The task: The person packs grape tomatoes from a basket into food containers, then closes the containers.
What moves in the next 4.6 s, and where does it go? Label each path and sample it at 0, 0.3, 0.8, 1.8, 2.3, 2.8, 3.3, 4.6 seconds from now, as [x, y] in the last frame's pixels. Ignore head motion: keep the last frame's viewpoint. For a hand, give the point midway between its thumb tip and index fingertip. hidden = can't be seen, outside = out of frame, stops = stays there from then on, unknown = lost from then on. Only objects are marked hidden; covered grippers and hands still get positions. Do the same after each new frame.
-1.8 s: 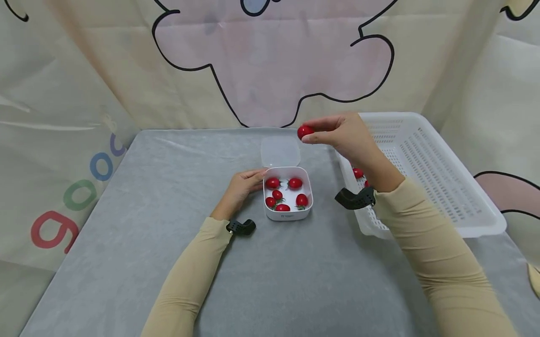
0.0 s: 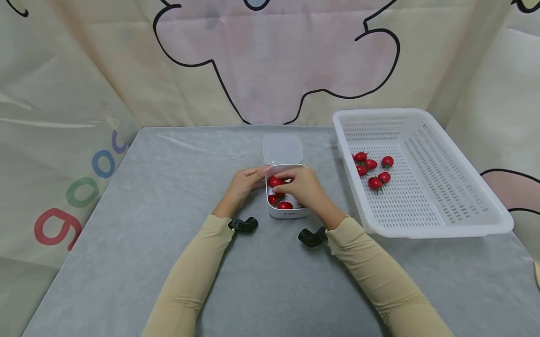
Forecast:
red grape tomato: [387, 162] [387, 162] [387, 162] [387, 162] [387, 162] [387, 162] [387, 161] [339, 127]
right hand: [277, 184] [277, 183] [286, 155] [373, 118] [392, 136] unknown

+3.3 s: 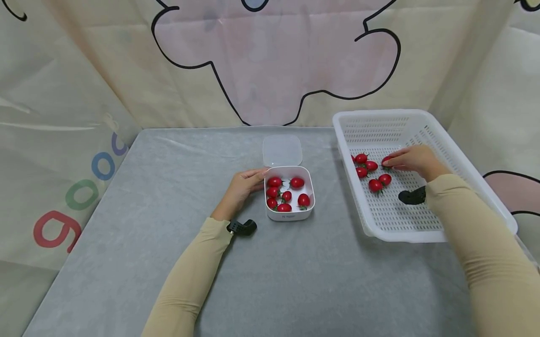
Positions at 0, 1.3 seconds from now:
red grape tomato: [387, 163] [337, 129]
right hand: [389, 158] [343, 123]

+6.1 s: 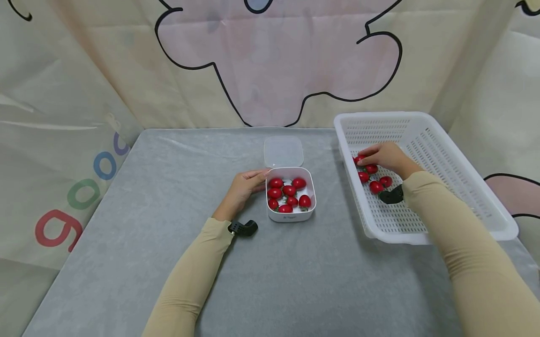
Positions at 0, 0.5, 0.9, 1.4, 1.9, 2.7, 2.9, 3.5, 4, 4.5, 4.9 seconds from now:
red grape tomato: [361, 160] [360, 149] [360, 129] [331, 128] [303, 147] [282, 187] [282, 191] [283, 198] stops
right hand: [363, 158] [362, 147] [363, 126] [334, 126] [304, 146] [282, 188] [282, 193] [302, 154] [351, 125] [366, 137] [363, 148]

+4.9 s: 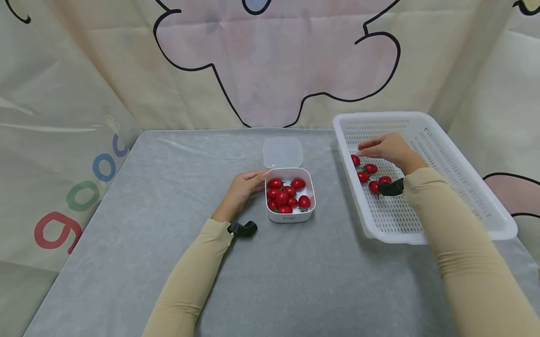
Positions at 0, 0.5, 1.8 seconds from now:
red grape tomato: [355, 160] [355, 158] [323, 133]
right hand: [362, 148] [356, 156] [329, 125]

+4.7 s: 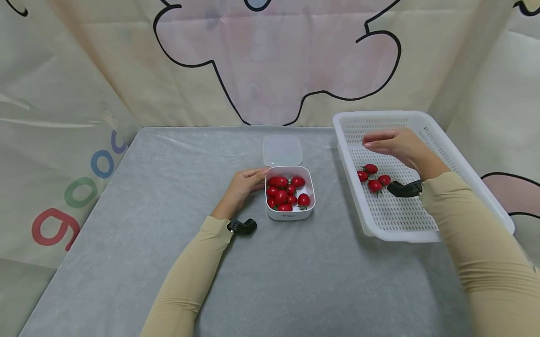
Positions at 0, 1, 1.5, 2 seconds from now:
red grape tomato: [370, 168] [371, 169] [368, 166] [366, 135]
right hand: [367, 139] [373, 164] [371, 164] [369, 133]

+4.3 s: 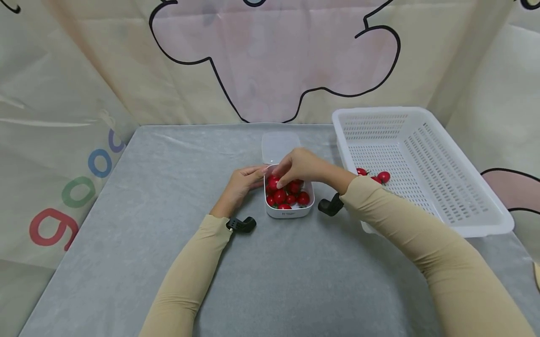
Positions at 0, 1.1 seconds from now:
right hand: [278, 181] [356, 148]

